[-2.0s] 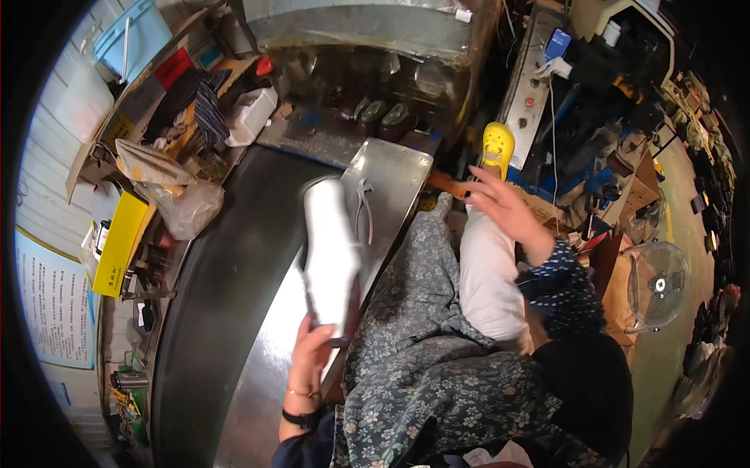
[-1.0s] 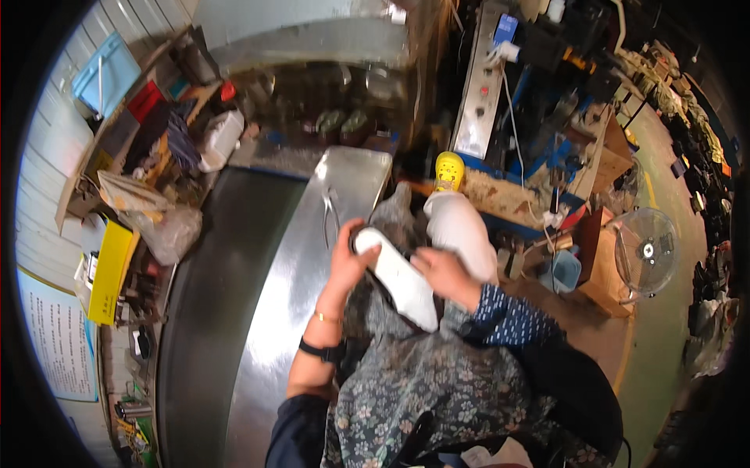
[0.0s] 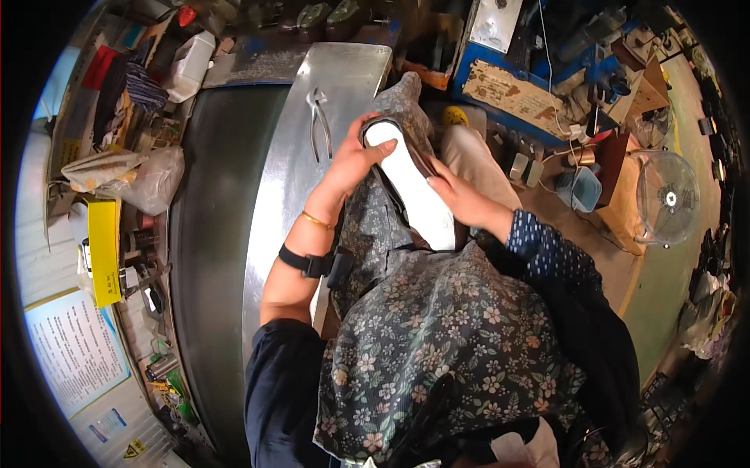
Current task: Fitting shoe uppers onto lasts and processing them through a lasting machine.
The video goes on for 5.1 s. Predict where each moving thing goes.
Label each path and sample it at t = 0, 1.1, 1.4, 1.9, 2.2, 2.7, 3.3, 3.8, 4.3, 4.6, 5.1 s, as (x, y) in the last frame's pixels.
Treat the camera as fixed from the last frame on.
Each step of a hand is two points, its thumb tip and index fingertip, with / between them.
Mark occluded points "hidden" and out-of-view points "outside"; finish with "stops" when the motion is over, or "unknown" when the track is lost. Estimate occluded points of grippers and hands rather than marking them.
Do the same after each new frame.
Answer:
brown shoe on last with white insole: (411, 187) (402, 187) (406, 195) (412, 191) (408, 195) (490, 186) (402, 40) (378, 44) (378, 44) hidden hidden
left hand: (391, 143)/(384, 120) (353, 102)/(386, 109) (386, 127)/(386, 129) (400, 130)/(396, 116) (408, 162)/(394, 119) (478, 237)/(505, 176) (343, 141)/(331, 122) (342, 146)/(333, 127) (345, 137)/(335, 119) (336, 133)/(326, 114) (327, 138)/(321, 119)
right hand: (429, 185)/(426, 165) (420, 104)/(402, 118) (385, 119)/(370, 117) (402, 126)/(386, 118) (399, 141)/(388, 115) (511, 161)/(484, 156) (449, 33)/(430, 33) (324, 73)/(319, 62) (501, 130)/(502, 122) (572, 123)/(585, 118) (567, 117)/(572, 134)

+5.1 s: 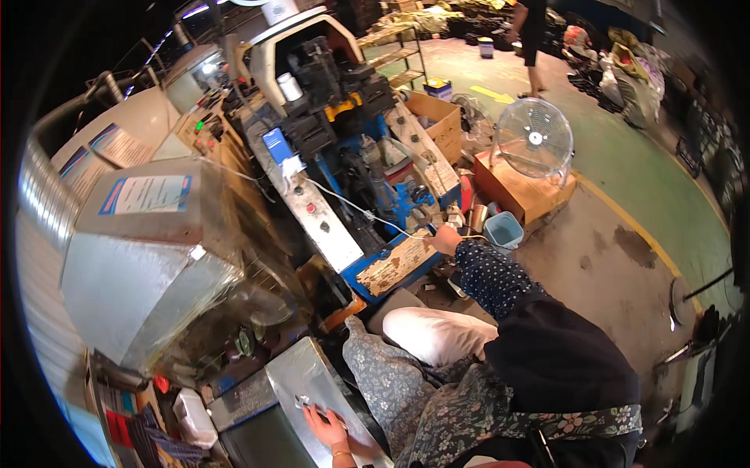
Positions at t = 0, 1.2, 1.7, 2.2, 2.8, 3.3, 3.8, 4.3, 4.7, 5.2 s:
left hand: (329, 413)/(313, 406) (356, 419)/(351, 411) (326, 422)/(310, 419) (327, 409)/(313, 404) (327, 411)/(311, 406) (327, 413)/(312, 408) (330, 416)/(313, 411) (366, 421)/(359, 412) outside/(435, 461) (446, 426)/(439, 417)
right hand: (422, 241)/(438, 241) (389, 374)/(375, 367) outside (376, 333)/(372, 323) (387, 338)/(374, 329) (404, 297)/(396, 296) (374, 389)/(366, 395) (456, 371)/(456, 364) (462, 375)/(457, 371) (492, 378)/(490, 370)

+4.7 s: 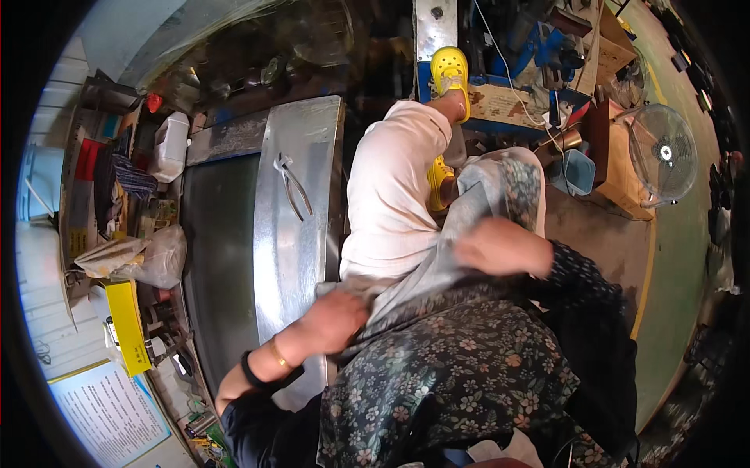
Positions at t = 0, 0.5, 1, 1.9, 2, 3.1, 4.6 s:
glass jar of tea with green straw: hidden hidden hidden hidden hidden (140, 236) (170, 203)
left hand: (350, 328)/(361, 320) (401, 297)/(403, 280) (380, 259)/(383, 244) (363, 333)/(369, 301) (355, 342)/(359, 309) (292, 267)/(286, 258) (189, 206)/(171, 220)
right hand: (461, 261)/(459, 251) (478, 289)/(483, 280) (411, 244)/(411, 239) (476, 294)/(463, 267) (485, 299)/(470, 271) (389, 173)/(384, 145) (308, 177)/(286, 159)

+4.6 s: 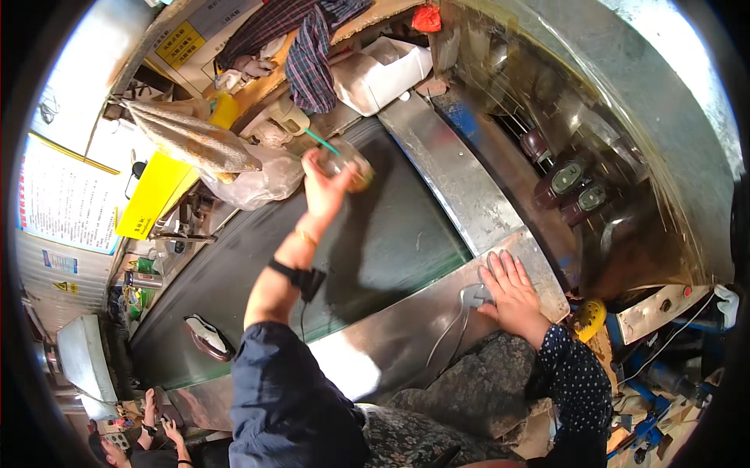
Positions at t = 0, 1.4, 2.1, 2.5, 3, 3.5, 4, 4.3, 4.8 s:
brown shoe on last with white insole: (209, 337) (209, 337) (209, 337) (209, 337) (209, 337) (209, 337) (209, 337) (209, 337) (227, 316)
glass jar of tea with green straw: (346, 166) hidden hidden hidden hidden (570, 356) (533, 296) (532, 313) (532, 313)
right hand: (480, 310)/(485, 269) (475, 418)/(514, 396) (480, 436)/(520, 408) (424, 427)/(459, 389) (512, 455)/(532, 415) (478, 422)/(510, 396) (481, 415)/(514, 393) (497, 416)/(530, 393) (461, 406)/(465, 394)

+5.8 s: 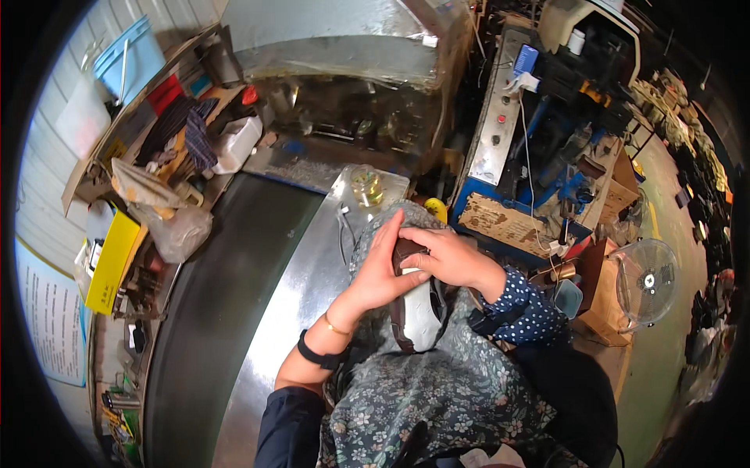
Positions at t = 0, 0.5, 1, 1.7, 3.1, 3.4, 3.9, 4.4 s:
brown shoe on last with white insole: (416, 300) (428, 273) (421, 274) (412, 274) (415, 245) (418, 257) (485, 297) (402, 150)
left hand: (425, 276)/(399, 214) (405, 262)/(398, 219) (411, 253)/(399, 231) (379, 255)/(376, 257) (418, 233)/(423, 223) (423, 258)/(419, 227) (464, 301)/(474, 277) (307, 310)/(306, 307)
right hand: (407, 263)/(399, 233) (409, 256)/(409, 227) (430, 261)/(422, 267) (411, 281)/(413, 259) (434, 227)/(413, 222) (421, 250)/(414, 224) (533, 291)/(510, 307) (467, 144)/(445, 147)

